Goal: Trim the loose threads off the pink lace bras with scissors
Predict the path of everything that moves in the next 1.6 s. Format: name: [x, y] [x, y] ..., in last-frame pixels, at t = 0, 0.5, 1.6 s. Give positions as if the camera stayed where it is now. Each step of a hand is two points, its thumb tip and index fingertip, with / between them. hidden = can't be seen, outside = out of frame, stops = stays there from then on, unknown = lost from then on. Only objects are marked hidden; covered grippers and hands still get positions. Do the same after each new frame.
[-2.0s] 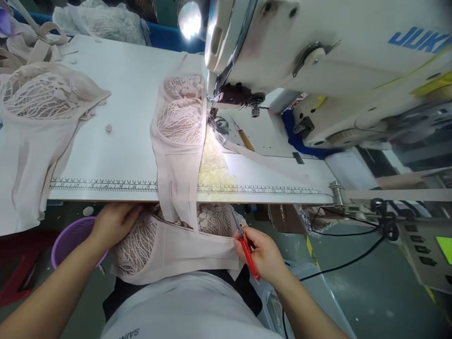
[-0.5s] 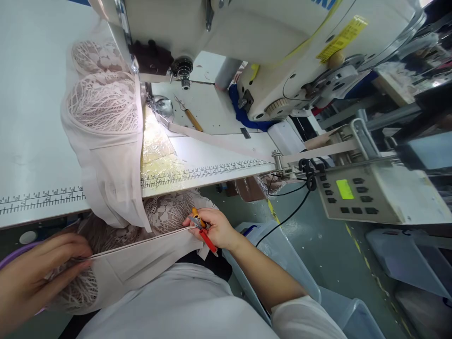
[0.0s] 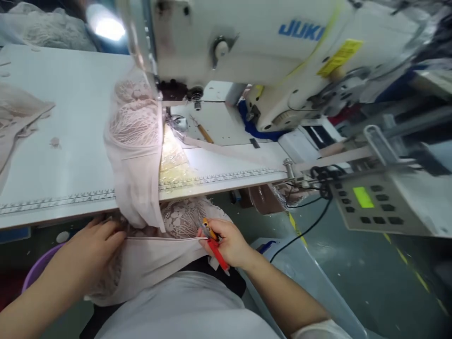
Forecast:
red and orange handled scissors: [213, 235] [216, 237] [204, 230]
pink lace bra: [145, 264] [138, 244] [141, 236]
left hand: [119, 245]/[127, 247] [197, 237]/[193, 249] [174, 223]/[177, 230]

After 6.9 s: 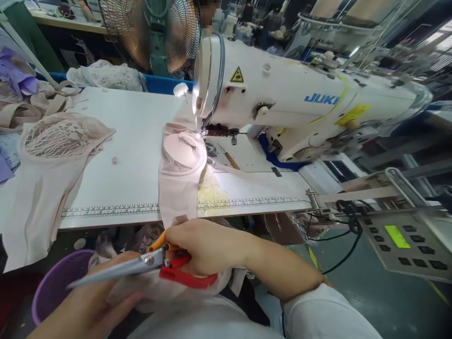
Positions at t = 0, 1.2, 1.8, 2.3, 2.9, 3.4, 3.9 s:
red and orange handled scissors: [155, 261] [166, 225] [173, 214] [198, 267] [203, 274] [188, 272] [188, 271]
pink lace bra: hidden [193, 263] [189, 268] [165, 276] [155, 283] [155, 285] [156, 287]
right hand: [177, 271]/[180, 262] [179, 235]/[189, 230] [175, 241]/[188, 227] [201, 291]/[213, 274] [211, 301]/[219, 282] [184, 312]/[204, 283] [187, 308]/[205, 284]

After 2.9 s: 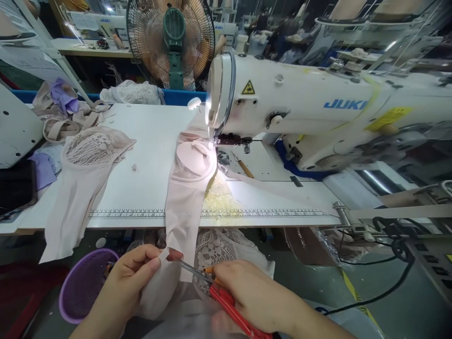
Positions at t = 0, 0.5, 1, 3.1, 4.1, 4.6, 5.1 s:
red and orange handled scissors: [214, 284] [199, 280] [199, 280] [313, 273] [204, 271] [208, 285] [214, 293]
pink lace bra: [166, 287] [166, 289] [167, 291] [194, 289] hidden hidden [159, 277]
left hand: [170, 255]/[167, 263] [171, 257]/[167, 268] [170, 258]/[167, 270] [166, 282]/[168, 291] unknown
right hand: [222, 316]/[230, 295] [194, 322]/[214, 295] [197, 318]/[215, 296] [280, 270]/[291, 285] [204, 289]/[215, 278] [213, 300]/[226, 287] [219, 311]/[228, 295]

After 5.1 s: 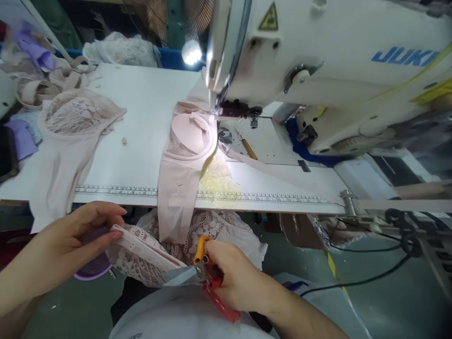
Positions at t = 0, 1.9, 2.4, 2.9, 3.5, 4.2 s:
red and orange handled scissors: [201, 273] [226, 237] [224, 235] [222, 233] [226, 244] [224, 239]
pink lace bra: [145, 256] [176, 258] [173, 256] [171, 256] [175, 271] [176, 271]
left hand: [122, 228]/[122, 213] [198, 219]/[192, 224] [195, 215]/[191, 222] [189, 216]/[180, 224] [178, 231]/[179, 234] [185, 232]/[185, 239]
right hand: [205, 289]/[215, 276] [210, 271]/[233, 244] unknown

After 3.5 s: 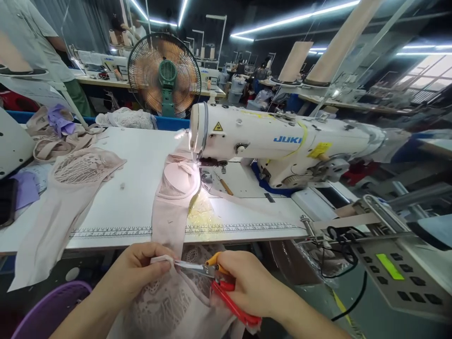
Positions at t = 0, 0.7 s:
right hand: [212, 294]/[233, 281] [213, 284]/[231, 276]

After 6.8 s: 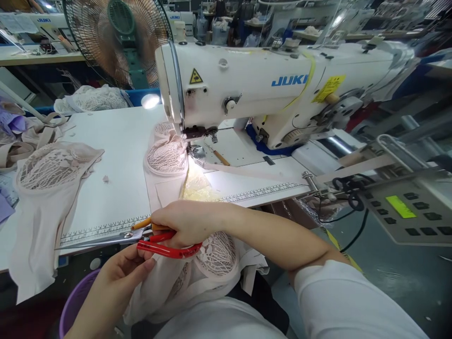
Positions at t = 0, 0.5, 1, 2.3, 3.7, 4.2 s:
red and orange handled scissors: [143, 236] [160, 221] [191, 273] [210, 264] [277, 230] [175, 289]
pink lace bra: [184, 273] [177, 282] [158, 284] [175, 304] [184, 296] [178, 318]
left hand: [157, 255]/[152, 261] [151, 251]/[155, 258] [144, 254]/[149, 265] [176, 299]/[173, 295] [153, 293]/[165, 297] [166, 292]/[171, 300]
right hand: [164, 246]/[169, 235] [161, 249]/[168, 232] [196, 312]/[207, 284] [196, 297]/[203, 290] [260, 231]/[267, 240] [192, 282]/[197, 278]

